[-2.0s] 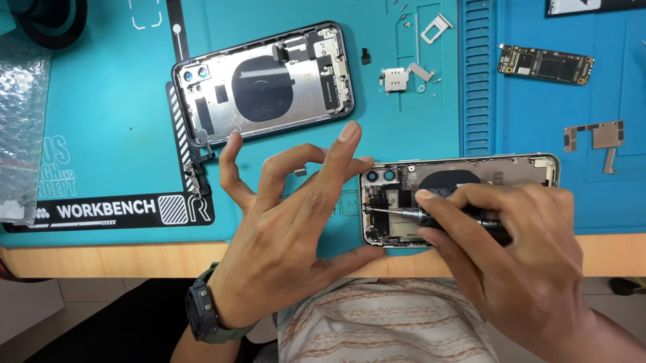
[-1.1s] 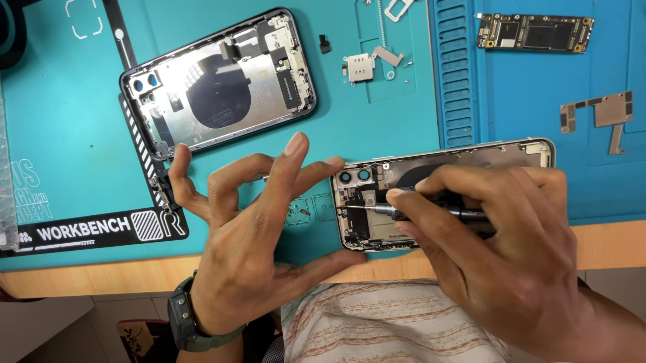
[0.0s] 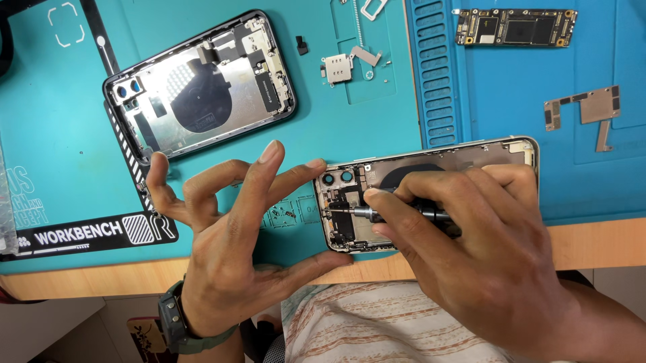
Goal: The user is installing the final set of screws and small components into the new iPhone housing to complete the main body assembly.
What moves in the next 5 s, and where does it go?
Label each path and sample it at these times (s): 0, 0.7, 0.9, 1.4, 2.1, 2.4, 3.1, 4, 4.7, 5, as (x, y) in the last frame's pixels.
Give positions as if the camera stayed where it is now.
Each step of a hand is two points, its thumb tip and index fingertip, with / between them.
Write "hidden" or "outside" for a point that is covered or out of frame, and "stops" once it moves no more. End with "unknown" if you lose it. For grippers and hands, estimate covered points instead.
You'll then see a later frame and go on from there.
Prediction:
black-handled precision screwdriver: (409, 213) (395, 210) (391, 212) (397, 208) (405, 210) (407, 211) (408, 219) (401, 226) (410, 221) (401, 221)
silver-white iPhone housing: (427, 196) (414, 203) (408, 205) (409, 207) (394, 219) (392, 220) (373, 231) (379, 226) (391, 219) (388, 215)
left hand: (352, 263)/(273, 159) (343, 272)/(279, 160) (341, 274)/(276, 161) (342, 276)/(276, 162) (334, 282)/(274, 162) (333, 284)/(274, 161) (285, 210)/(273, 195) (322, 262)/(275, 187) (329, 268)/(271, 177) (327, 271)/(273, 176)
right hand: (376, 225)/(374, 203) (386, 230)/(389, 194) (392, 240)/(391, 174) (383, 249)/(383, 178) (382, 225)/(367, 197) (387, 223)/(368, 210) (398, 235)/(383, 214) (392, 237)/(372, 228) (383, 243)/(379, 196) (368, 244)/(368, 212)

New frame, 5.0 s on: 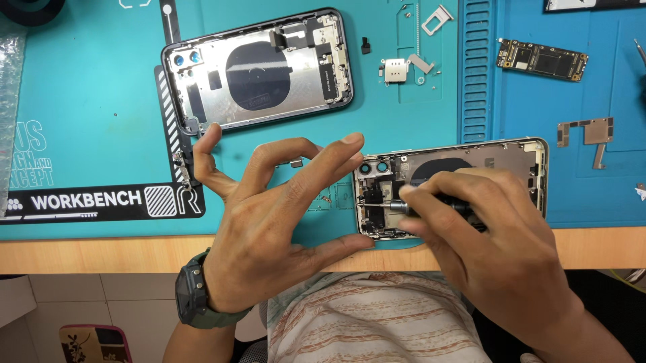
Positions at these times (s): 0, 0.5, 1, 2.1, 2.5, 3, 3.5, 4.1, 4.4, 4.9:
black-handled precision screwdriver: (439, 208) (439, 206) (440, 206) (442, 204) (443, 207) (452, 214) (449, 212) (486, 195) (494, 194) (525, 243)
silver-white iPhone housing: (451, 191) (451, 193) (454, 192) (449, 196) (453, 197) (457, 205) (449, 206) (447, 207) (451, 210) (443, 219)
left hand: (379, 243)/(349, 148) (378, 246)/(349, 148) (381, 248)/(349, 148) (380, 250)/(350, 146) (381, 251)/(352, 150) (383, 255)/(356, 155) (381, 257)/(368, 174) (345, 203)/(359, 185) (331, 211)/(342, 180) (393, 278)/(359, 173)
right hand: (404, 228)/(408, 198) (423, 215)/(424, 194) (423, 222)/(425, 184) (418, 217)/(418, 196) (409, 235)/(417, 175) (418, 234)/(417, 203) (429, 233)/(432, 206) (461, 210)/(471, 192) (476, 207)/(496, 187) (472, 204)/(471, 189)

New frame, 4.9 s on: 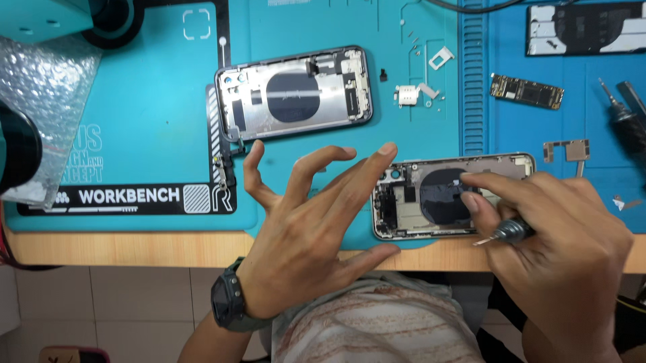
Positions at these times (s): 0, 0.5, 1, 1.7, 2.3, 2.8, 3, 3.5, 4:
black-handled precision screwdriver: (520, 229) (442, 222) (445, 216) (439, 214) (443, 211) (445, 203) (447, 204) (444, 211) (437, 217)
silver-white iPhone housing: (453, 198) (457, 191) (453, 189) (451, 191) (446, 194) (443, 194) stops
left hand: (410, 252)/(386, 159) (404, 233)/(386, 148) (403, 236)/(384, 148) (400, 234)/(388, 146) (404, 241)/(393, 143) (400, 242)/(387, 142) stops
right hand: (475, 197)/(474, 185) (410, 189)/(420, 179) (413, 184)/(419, 180) (411, 182)/(416, 170) (412, 180)/(425, 182) (417, 194)/(419, 190) (421, 200)/(418, 192) (422, 205)/(422, 197) (392, 201)/(405, 188)

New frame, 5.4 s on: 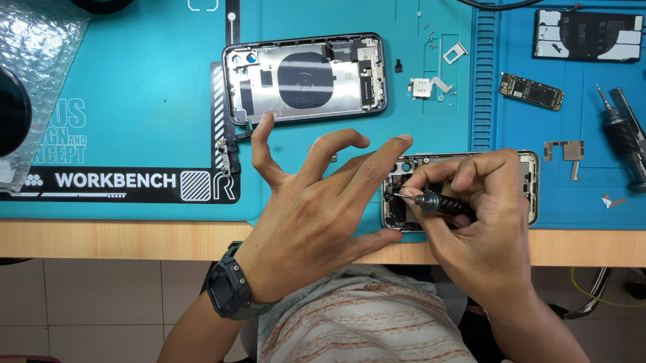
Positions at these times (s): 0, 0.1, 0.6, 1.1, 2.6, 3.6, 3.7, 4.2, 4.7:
black-handled precision screwdriver: (444, 205) (439, 204) (433, 208) (432, 207) (436, 210) (604, 182) (603, 181) (588, 176) (582, 185)
left hand: (411, 240)/(402, 144) (412, 240)/(404, 147) (413, 241)/(406, 145) (414, 239)/(402, 144) (413, 240)/(397, 189) (399, 210)/(387, 214) (400, 210)/(392, 209) (401, 212)/(393, 211) (400, 212)/(394, 216)
right hand: (414, 199)/(464, 192) (415, 208)/(454, 181) (405, 213)/(443, 182) (408, 212)/(455, 191) (422, 222)/(437, 188) (574, 177)/(603, 150) (576, 177)/(630, 150) (568, 173)/(605, 154) outside

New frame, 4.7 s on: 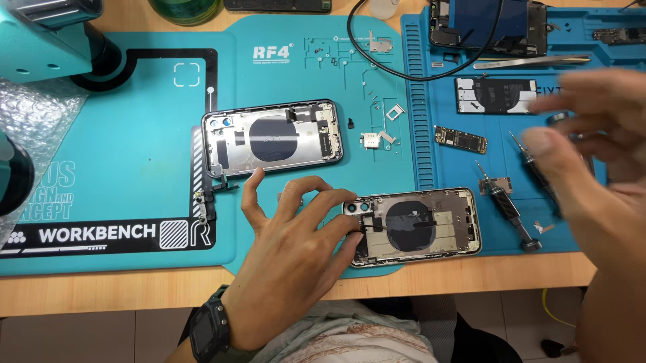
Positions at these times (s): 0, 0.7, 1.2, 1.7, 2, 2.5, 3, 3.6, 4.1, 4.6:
translucent squeeze bottle: (384, 7) (463, 146) (513, 233) (453, 241) (448, 245) (520, 232) (598, 90) hidden hidden hidden
left hand: (357, 240)/(352, 244) (355, 243)/(348, 248) (354, 242)/(344, 244) (355, 237)/(346, 243) (355, 235)/(346, 244) (350, 238)/(344, 245) (375, 285)/(351, 236) (363, 274)/(353, 238) (357, 270)/(345, 236) (359, 264)/(359, 225)
right hand: (531, 138)/(561, 85) outside/(409, 30) (492, 253)/(527, 206) (479, 240)/(454, 232) (457, 253)/(443, 237) (504, 252)/(534, 219) (600, 116)/(616, 87) (432, 18)/(421, 27) (367, 30)/(390, 41) (364, 250)/(351, 199)

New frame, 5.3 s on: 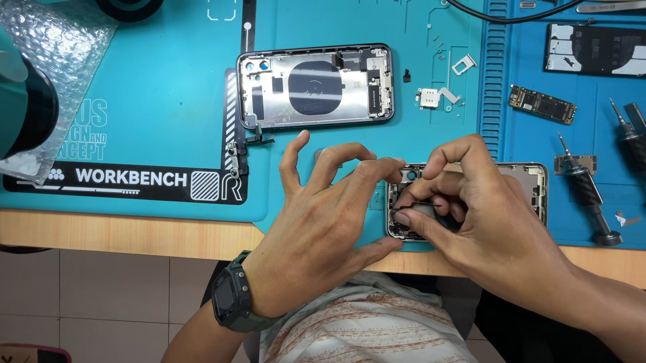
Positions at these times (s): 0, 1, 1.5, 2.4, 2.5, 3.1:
small black flex cable: (406, 207) (407, 213) (408, 212) (412, 222) (413, 221) (442, 179)
left hand: (403, 244)/(399, 181) (404, 242)/(398, 177) (404, 249)/(399, 175) (402, 247)/(395, 168) (403, 245)/(394, 169) (435, 237)/(413, 169)
right hand: (403, 221)/(432, 186) (407, 227)/(438, 195) (408, 226)/(442, 196) (410, 227)/(444, 203) (412, 225)/(451, 198) (442, 195)/(491, 155)

